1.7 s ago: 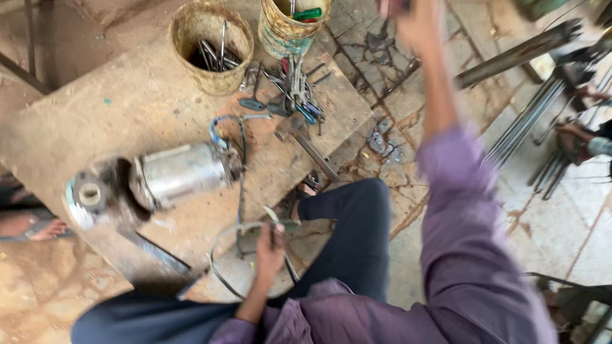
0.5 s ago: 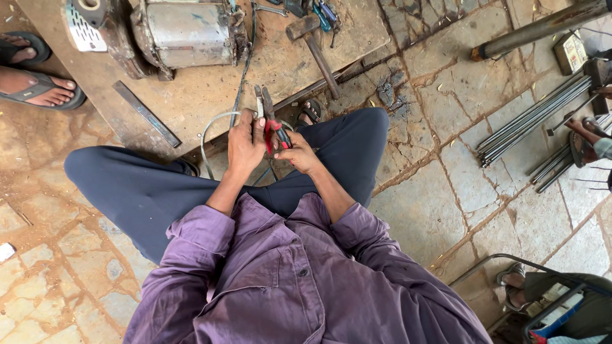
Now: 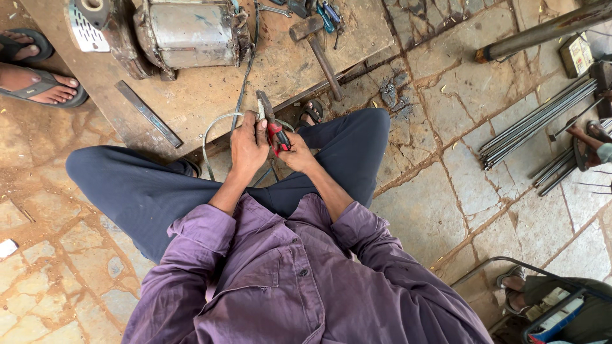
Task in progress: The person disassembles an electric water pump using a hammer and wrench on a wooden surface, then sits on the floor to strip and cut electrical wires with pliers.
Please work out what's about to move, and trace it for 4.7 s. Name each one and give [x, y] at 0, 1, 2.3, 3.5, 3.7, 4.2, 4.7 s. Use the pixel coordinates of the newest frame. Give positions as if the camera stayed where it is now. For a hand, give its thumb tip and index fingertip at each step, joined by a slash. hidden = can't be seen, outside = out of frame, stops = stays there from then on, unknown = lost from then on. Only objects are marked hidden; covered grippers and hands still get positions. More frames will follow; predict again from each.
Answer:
red-handled pliers: [274, 125] [277, 126] [274, 130] [296, 131] [295, 128] [308, 134] [505, 127]
white electrical cable: [212, 123] [214, 123] [214, 127] [222, 113] [224, 112] [223, 114] [228, 83]
left hand: [263, 120]/[257, 122] [267, 123]/[262, 123] [266, 123]/[263, 131] [277, 128]/[274, 139] [279, 127]/[277, 137] [293, 136]/[295, 136] [222, 200]/[244, 192]
right hand: [281, 154]/[277, 147] [285, 151]/[278, 147] [272, 153]/[269, 136] [313, 160]/[290, 145] [308, 155]/[293, 127] [322, 150]/[308, 135] [479, 160]/[484, 141]

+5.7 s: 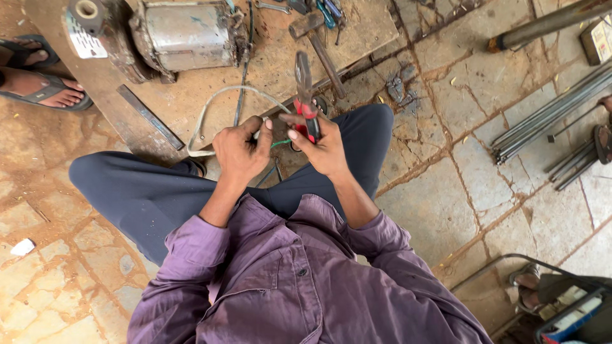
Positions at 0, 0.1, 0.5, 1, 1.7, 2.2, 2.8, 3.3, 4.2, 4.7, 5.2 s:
red-handled pliers: [305, 100] [304, 98] [302, 102] [303, 120] [307, 116] [283, 135] [256, 129] [246, 133] [282, 112] [286, 112] [287, 111]
white electrical cable: [228, 89] [229, 80] [229, 75] [232, 75] [230, 78] [233, 78] [249, 88] [232, 78] [220, 106] stops
left hand: [268, 121]/[258, 135] [274, 125]/[263, 138] [278, 129]/[268, 138] [278, 131]/[276, 137] [262, 114]/[266, 111] [250, 106]/[257, 121] [224, 83]/[224, 98] [218, 95]/[220, 99] [202, 299]/[200, 302] [192, 278]/[196, 283] [192, 307]/[192, 300]
right hand: [290, 134]/[289, 112] [286, 133]/[286, 111] [283, 137]/[283, 117] [280, 139]/[282, 121] [295, 141]/[288, 122] [296, 160]/[274, 139] [272, 162]/[261, 161] [263, 161]/[264, 164] [287, 148]/[282, 144] stops

